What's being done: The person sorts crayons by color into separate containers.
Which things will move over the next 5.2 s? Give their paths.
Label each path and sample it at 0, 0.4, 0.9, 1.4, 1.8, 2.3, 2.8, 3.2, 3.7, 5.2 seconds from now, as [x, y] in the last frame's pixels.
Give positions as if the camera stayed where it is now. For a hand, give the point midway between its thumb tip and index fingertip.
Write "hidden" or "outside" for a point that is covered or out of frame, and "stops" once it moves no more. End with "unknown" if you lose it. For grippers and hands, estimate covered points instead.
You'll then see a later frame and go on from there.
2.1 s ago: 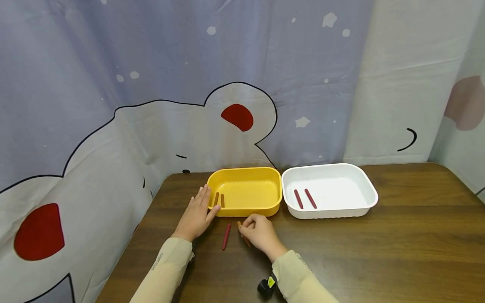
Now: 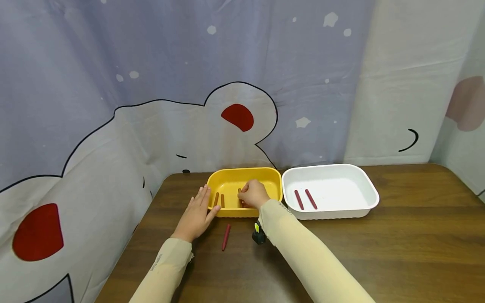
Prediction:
orange-brown crayon: [241, 199] [226, 202] stops
red crayon: [226, 237] [226, 237] [226, 237] [226, 237] [226, 237] [226, 237] [227, 238] [227, 238] [229, 232] [257, 217]
right hand: [238, 195] [238, 192] [241, 191] [238, 205] [233, 221] [228, 231] [225, 232] [225, 233] [227, 232] [251, 207]

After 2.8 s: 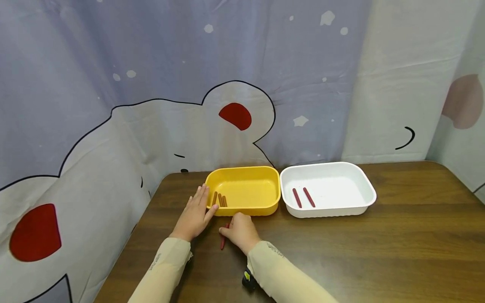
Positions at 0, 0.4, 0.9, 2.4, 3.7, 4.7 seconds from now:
red crayon: [225, 237] [226, 236] [228, 231] [255, 216] [316, 186] [323, 196]
right hand: [223, 231] [224, 232] [226, 230] [249, 206] [309, 179] [315, 191]

